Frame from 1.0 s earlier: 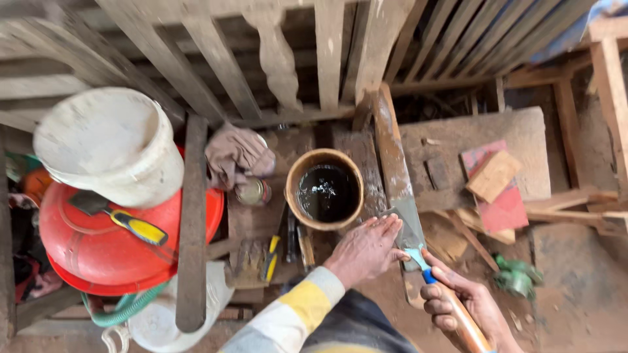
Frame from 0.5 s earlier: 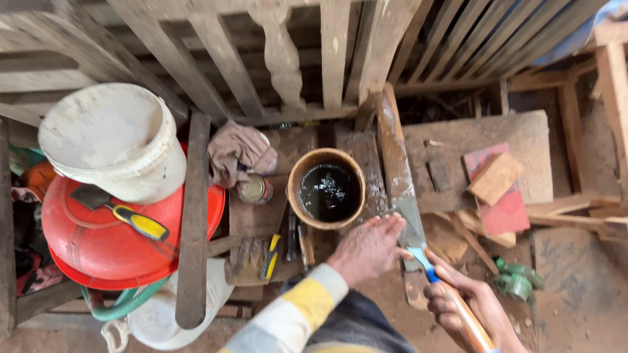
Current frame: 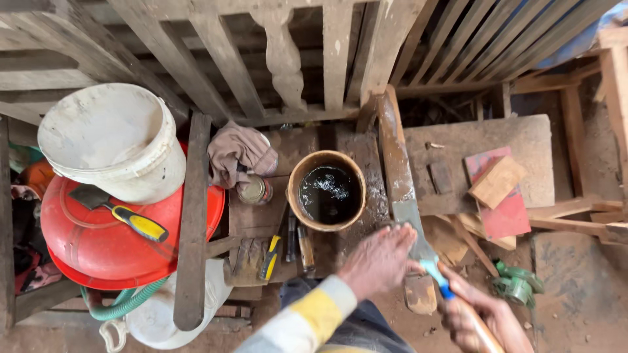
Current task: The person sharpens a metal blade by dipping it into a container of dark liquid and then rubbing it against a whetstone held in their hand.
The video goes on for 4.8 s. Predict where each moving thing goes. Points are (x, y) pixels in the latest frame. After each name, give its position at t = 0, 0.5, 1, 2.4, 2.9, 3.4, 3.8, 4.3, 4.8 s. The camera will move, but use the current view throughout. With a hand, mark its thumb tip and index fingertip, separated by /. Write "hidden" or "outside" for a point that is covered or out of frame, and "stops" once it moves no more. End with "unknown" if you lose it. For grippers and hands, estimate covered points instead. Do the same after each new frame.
wide metal blade with orange and blue handle: (443, 285) (444, 287) (443, 286) (446, 325) (444, 323) (448, 312) (453, 283) (463, 293) (461, 284)
left hand: (421, 264)/(414, 227) (416, 269)/(405, 232) (413, 264)/(415, 245) (419, 294)/(411, 256) (422, 302)/(406, 262) (422, 296)/(412, 257) (421, 275)/(421, 273) (434, 287)/(422, 274) (434, 273)/(434, 256)
right hand: (461, 289)/(436, 266) (461, 285)/(439, 265) (464, 286)/(440, 266) (468, 297)/(452, 279) (458, 307)/(448, 292) (461, 306)/(447, 291) (464, 286)/(448, 264) (479, 288)/(461, 269) (479, 288)/(460, 269)

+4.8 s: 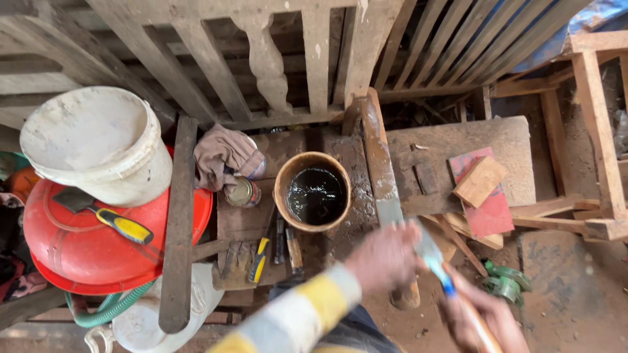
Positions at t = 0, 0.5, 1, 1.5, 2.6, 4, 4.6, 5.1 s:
wide metal blade with orange and blue handle: (444, 280) (441, 270) (438, 270) (421, 279) (421, 260) (440, 297) (458, 281) (460, 271)
left hand: (417, 269)/(418, 253) (418, 257)/(419, 234) (417, 254)/(405, 225) (400, 264)/(399, 238) (386, 230)/(375, 186) (321, 194)/(315, 193) (407, 261)/(412, 232) (417, 255)/(418, 222)
right hand: (461, 284)/(443, 266) (462, 278)/(443, 258) (457, 278)/(437, 257) (437, 281)/(418, 261) (440, 269)/(416, 237) (445, 320)/(437, 281) (457, 299)/(447, 263) (452, 278)/(441, 248)

